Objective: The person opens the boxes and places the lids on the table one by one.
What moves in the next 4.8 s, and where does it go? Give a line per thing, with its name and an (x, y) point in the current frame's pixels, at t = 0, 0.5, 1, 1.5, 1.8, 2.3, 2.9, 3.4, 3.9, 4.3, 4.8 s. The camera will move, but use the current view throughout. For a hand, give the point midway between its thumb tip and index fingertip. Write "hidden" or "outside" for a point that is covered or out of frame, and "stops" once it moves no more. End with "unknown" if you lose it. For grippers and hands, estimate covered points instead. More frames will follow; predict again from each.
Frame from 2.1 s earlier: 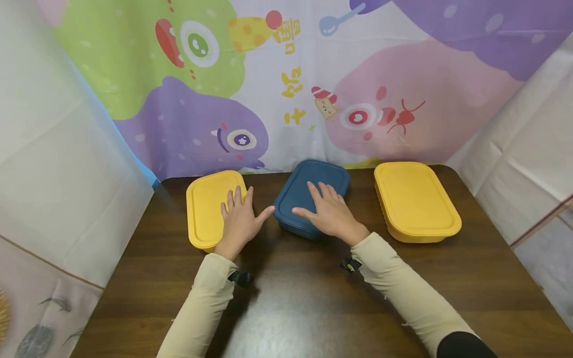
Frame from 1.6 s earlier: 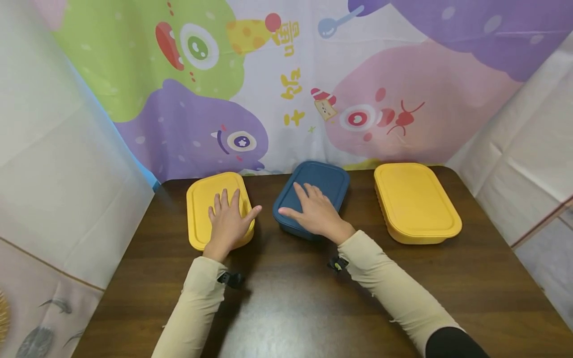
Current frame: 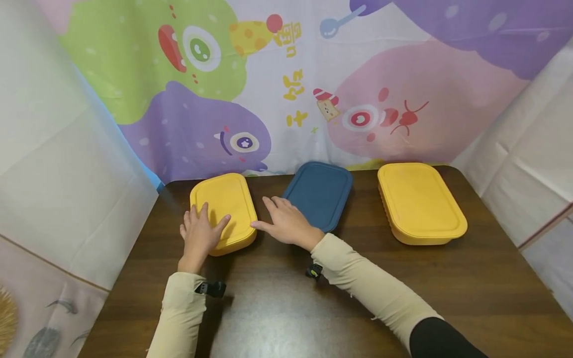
yellow box lid: (223, 210) (223, 210) (223, 210) (223, 210) (223, 210) (223, 211) (223, 211) (222, 211) (225, 211) (229, 215) (235, 221)
yellow box base: (232, 249) (232, 249) (232, 249) (232, 249) (232, 249) (228, 246) (225, 246) (222, 245) (226, 247) (231, 253) (235, 261)
left hand: (218, 208) (210, 210) (205, 215) (199, 217) (197, 220) (198, 222) (198, 222) (198, 222) (200, 223) (204, 227) (208, 231)
right hand: (257, 209) (251, 214) (248, 217) (251, 218) (248, 221) (248, 223) (249, 220) (248, 222) (252, 225) (256, 229) (262, 234)

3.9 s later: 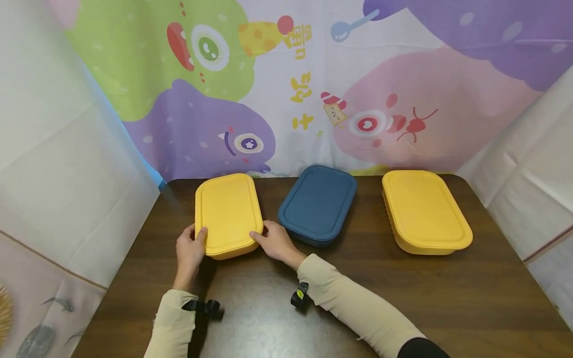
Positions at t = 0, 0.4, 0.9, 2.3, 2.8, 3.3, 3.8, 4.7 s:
yellow box lid: (228, 213) (232, 217) (238, 223) (217, 221) stops
yellow box base: (234, 254) (239, 258) (243, 265) (219, 264) stops
left hand: (202, 223) (205, 227) (210, 231) (189, 228) stops
right hand: (254, 227) (258, 232) (264, 237) (241, 239) stops

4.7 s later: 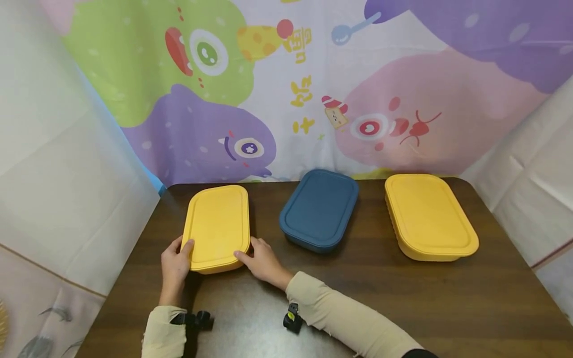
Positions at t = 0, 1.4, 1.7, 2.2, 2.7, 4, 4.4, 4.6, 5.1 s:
left hand: (189, 234) (209, 237) (220, 240) (232, 251) (236, 255) (234, 258) (234, 256) (232, 254) (229, 247)

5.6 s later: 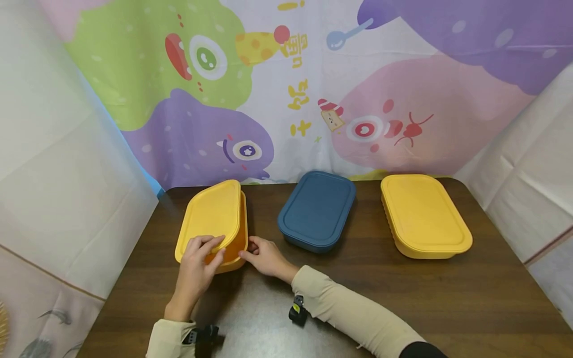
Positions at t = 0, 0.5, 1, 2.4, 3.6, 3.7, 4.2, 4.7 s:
yellow box lid: (210, 219) (205, 214) (200, 208) (159, 210) (155, 223) (156, 224) stops
left hand: (225, 241) (213, 233) (195, 229) (133, 225) (128, 235) (129, 236) (132, 240) (132, 246)

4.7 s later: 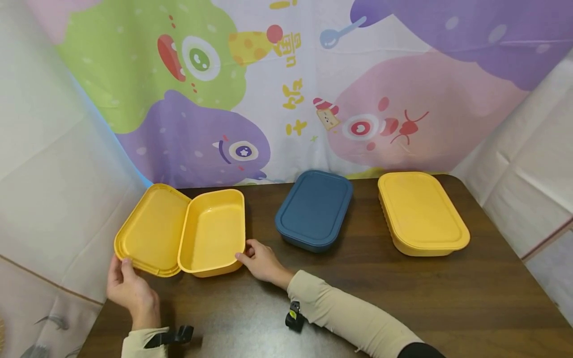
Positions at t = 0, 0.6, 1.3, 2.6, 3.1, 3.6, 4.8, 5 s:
yellow box lid: (154, 231) (156, 232) (158, 239) stops
left hand: (128, 249) (136, 256) (136, 271) (141, 279) (141, 266) (155, 247) (213, 218) (224, 216)
right hand: (241, 245) (240, 244) (236, 245) (239, 242) (243, 237) (242, 234) (255, 217) (261, 214)

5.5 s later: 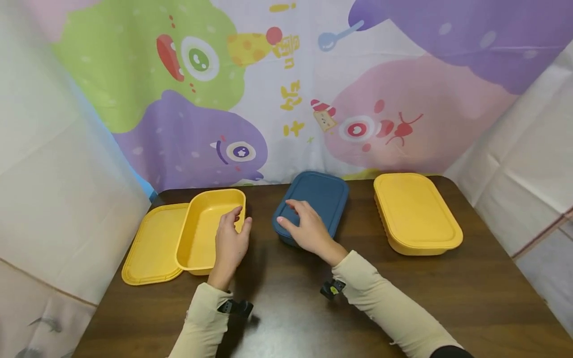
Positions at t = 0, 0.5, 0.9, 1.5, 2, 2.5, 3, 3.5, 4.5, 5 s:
left hand: (245, 211) (262, 212) (270, 213) (273, 215) (274, 218) (277, 218) (277, 218) (277, 219) (286, 230) (292, 235)
right hand: (280, 209) (294, 209) (309, 210) (327, 214) (328, 218) (322, 223) (324, 222) (323, 222) (334, 221) (341, 223)

